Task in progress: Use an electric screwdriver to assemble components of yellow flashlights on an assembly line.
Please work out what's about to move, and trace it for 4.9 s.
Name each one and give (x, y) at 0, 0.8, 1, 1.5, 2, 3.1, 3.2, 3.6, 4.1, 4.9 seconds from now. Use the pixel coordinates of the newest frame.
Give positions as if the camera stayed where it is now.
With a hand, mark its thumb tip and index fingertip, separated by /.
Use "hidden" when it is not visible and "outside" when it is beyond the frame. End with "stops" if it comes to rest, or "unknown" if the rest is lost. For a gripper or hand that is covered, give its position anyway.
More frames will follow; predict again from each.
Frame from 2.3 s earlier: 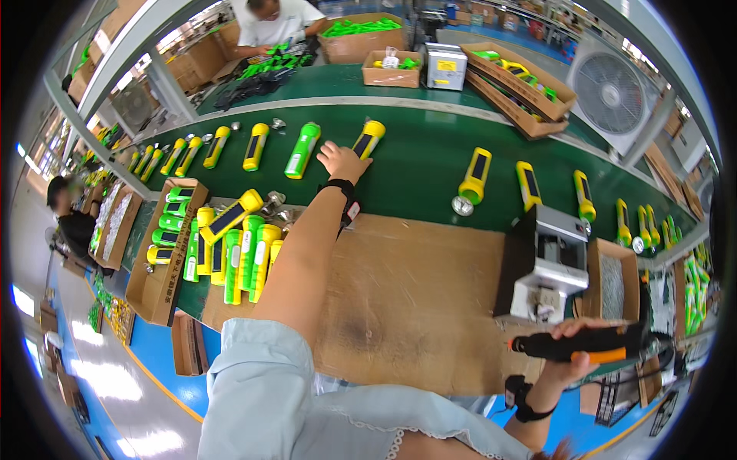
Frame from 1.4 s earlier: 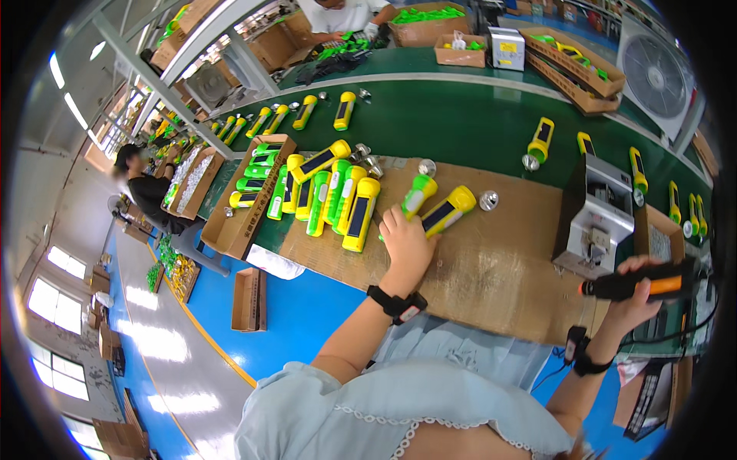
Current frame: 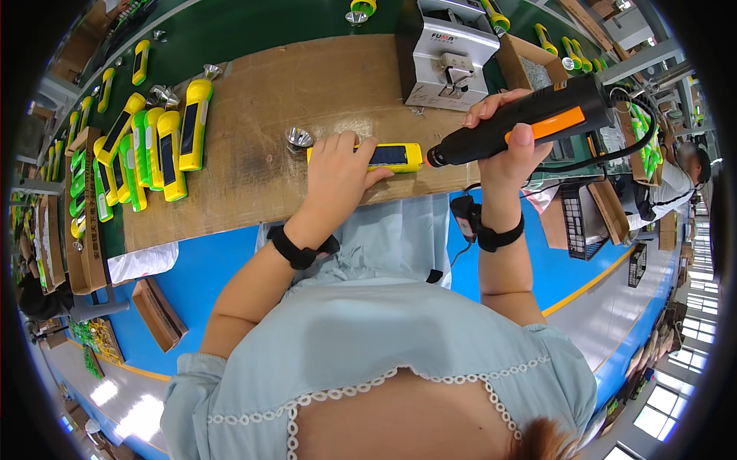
black and orange electric screwdriver: (524, 124) (515, 109) (515, 113) (516, 123) (528, 133) (492, 130) (500, 123) (553, 42) (532, 79) (480, 79)
left hand: (384, 173)/(374, 145) (384, 146)/(355, 145) (379, 141)/(359, 140) (407, 160)/(413, 138) (407, 164)/(409, 138) (416, 180)/(413, 158) (416, 176)/(411, 155) (408, 180)/(399, 167) (411, 176)/(400, 162) (414, 173)/(401, 158)
right hand: (518, 129)/(503, 96) (528, 112)/(510, 79) (531, 117)/(513, 81) (530, 130)/(516, 90) (550, 145)/(535, 102) (475, 143)/(480, 109) (495, 139)/(491, 99) (532, 22)/(536, 23) (529, 74)/(510, 56) (454, 77)/(451, 65)

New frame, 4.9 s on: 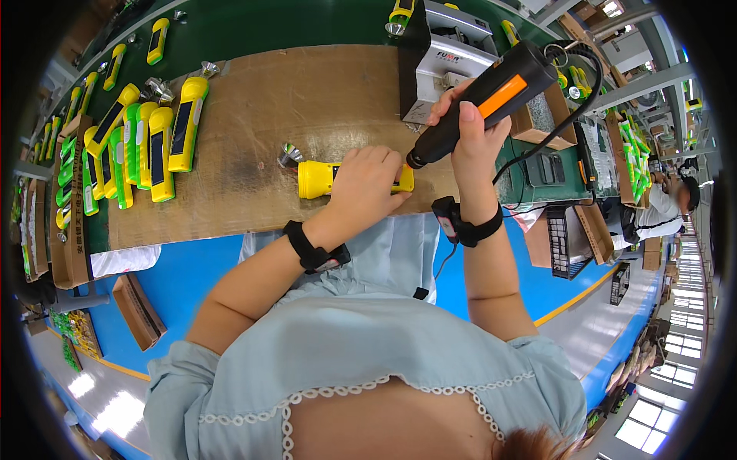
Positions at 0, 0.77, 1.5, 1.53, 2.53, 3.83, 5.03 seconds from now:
black and orange electric screwdriver: (484, 106) (529, 57) (462, 140) (457, 139) (570, 116) (426, 77) (560, 121)
yellow and green solar flashlight: (356, 178) (352, 195) (351, 188) (350, 189) (372, 175) (361, 183) (338, 52)
left hand: (406, 191)/(394, 176) (340, 203)/(336, 166) (358, 196)/(352, 166) (358, 196)/(352, 166) (357, 197)/(351, 163) (340, 196)/(342, 158) (345, 109)/(309, 87)
right hand: (459, 102)/(455, 88) (523, 28)/(521, 37) (451, 169)/(438, 101) (443, 166)/(435, 103) (576, 134)/(547, 78) (366, 93)/(394, 64) (574, 146)/(536, 90)

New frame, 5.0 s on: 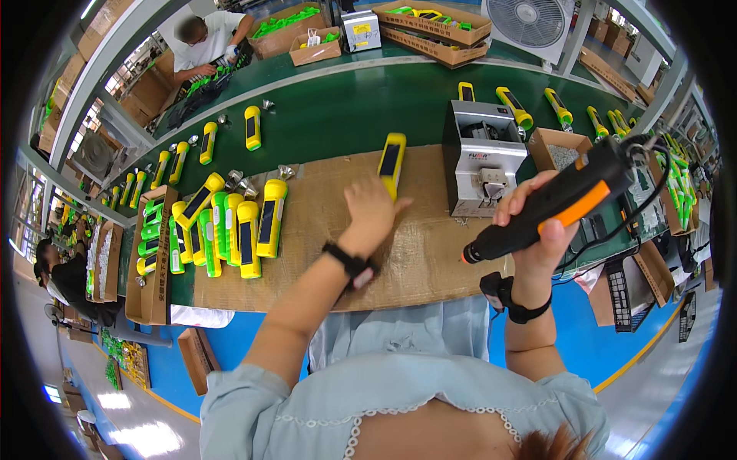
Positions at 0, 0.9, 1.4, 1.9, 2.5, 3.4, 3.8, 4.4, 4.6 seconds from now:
black and orange electric screwdriver: (550, 205) (548, 141) (538, 225) (520, 204) (553, 201) (527, 198) (522, 196) (501, 199) (501, 197)
yellow and green solar flashlight: (390, 167) (403, 127) stops
yellow and green solar flashlight: (271, 217) (404, 275) (413, 247) (415, 249) (414, 250) (412, 264) stops
left hand: (405, 206)/(373, 188) (397, 291)/(391, 254) (420, 259)/(408, 235) stops
right hand: (554, 227)/(535, 179) (529, 124)/(533, 127) (530, 225)/(527, 195) (505, 199)/(510, 185) (546, 191)/(546, 171) (515, 189)/(514, 180) (509, 185)/(510, 178) (483, 198)/(484, 188) (485, 195)/(485, 183)

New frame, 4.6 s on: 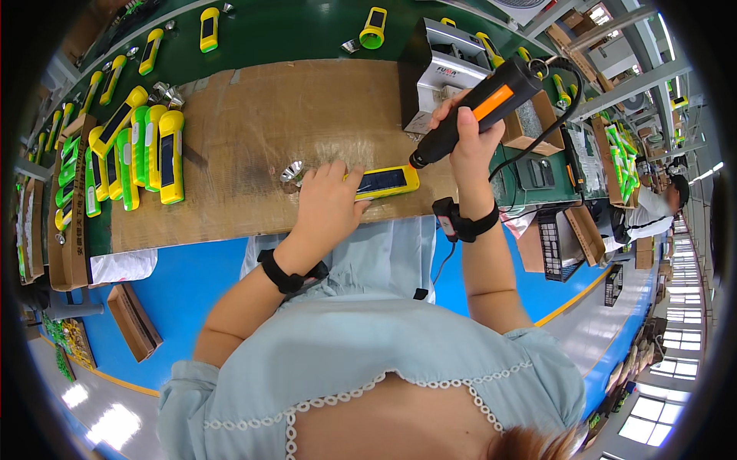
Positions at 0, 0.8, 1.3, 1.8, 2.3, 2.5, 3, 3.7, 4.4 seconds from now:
black and orange electric screwdriver: (478, 113) (534, 75) (488, 135) (452, 137) (445, 139) (431, 135) (427, 119) (525, 76) (447, 103)
left hand: (365, 204)/(364, 170) (360, 203)/(356, 166) (357, 198)/(352, 168) stops
right hand: (463, 107)/(459, 98) (527, 53)/(529, 58) (505, 135)/(479, 105) (441, 139)/(439, 109) (440, 138)/(437, 110) (411, 141)/(419, 114) (383, 139)/(407, 108) (516, 57)/(510, 59) (425, 97)/(420, 80)

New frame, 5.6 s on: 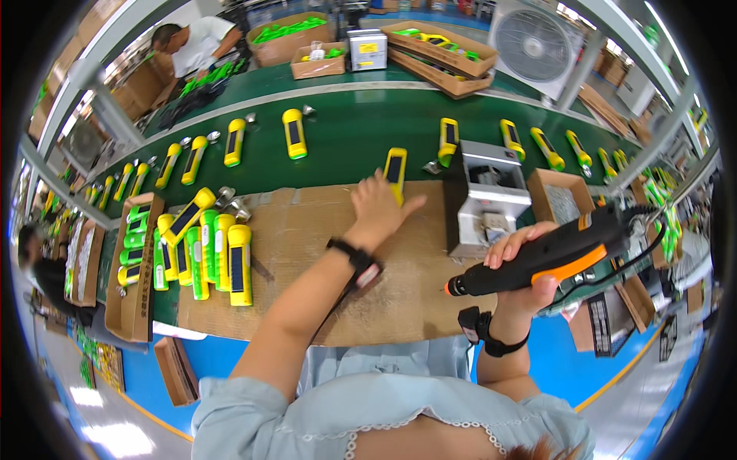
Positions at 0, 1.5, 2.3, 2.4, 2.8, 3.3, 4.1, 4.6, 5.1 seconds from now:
black and orange electric screwdriver: (541, 255) (557, 199) (521, 288) (520, 286) (521, 285) (513, 281) (519, 285) (538, 291) (563, 203)
yellow and green solar flashlight: (394, 178) (418, 179) stops
yellow and green solar flashlight: (295, 133) (351, 271) (398, 301) (398, 301) (399, 303) (398, 304) (398, 313) (393, 309) (407, 308)
left hand: (413, 201)/(377, 181) (345, 301)/(334, 268) (427, 311)/(411, 285) (427, 311)/(412, 285) (428, 313)/(413, 287) (428, 315)/(415, 289) (430, 317)/(415, 298) (451, 309)/(447, 300) (453, 267)/(450, 241)
right hand: (550, 287)/(535, 233) (534, 186)/(541, 186) (514, 305)/(510, 264) (515, 303)/(510, 263) (513, 288)/(513, 262) (506, 278)/(507, 260) (504, 273)/(511, 261) (547, 290)/(544, 263) (551, 186)/(555, 184)

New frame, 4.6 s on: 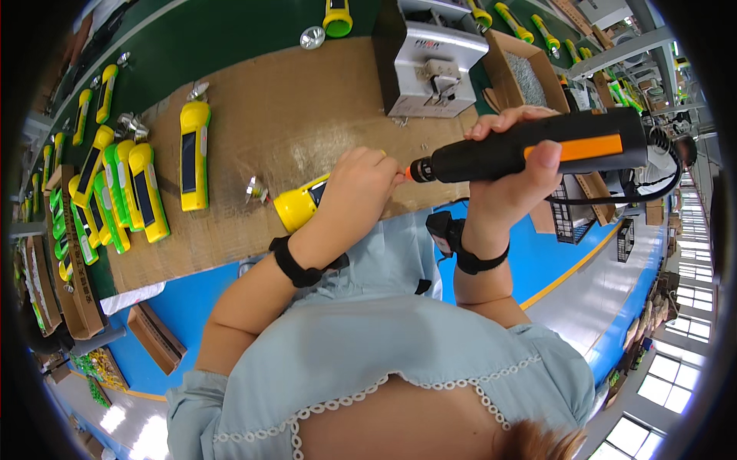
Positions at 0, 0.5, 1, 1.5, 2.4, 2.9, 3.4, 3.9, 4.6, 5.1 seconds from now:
black and orange electric screwdriver: (530, 147) (543, 47) (523, 133) (504, 153) (499, 133) (495, 120) (498, 136) (471, 159) (531, 42) (511, 112)
yellow and green solar flashlight: (325, 192) (344, 188) (334, 190) (335, 192) (331, 181) (329, 173) (329, 174) (333, 191) stops
left hand: (402, 183)/(395, 171) (396, 128)/(388, 94) (383, 190)/(375, 160) (384, 191)/(376, 161) (386, 184)/(367, 160) (384, 173)/(363, 154) (385, 176)/(366, 155) (390, 197)/(377, 161) (386, 196)/(378, 165) (387, 191)/(383, 161)
right hand: (549, 144)/(531, 111) (526, 22)/(528, 25) (542, 142)/(505, 97) (522, 172)/(493, 113) (540, 169)/(488, 90) (536, 161)/(488, 79) (541, 181)/(489, 96) (457, 195)/(449, 126) (534, 25)/(524, 18) (536, 125)/(494, 80)

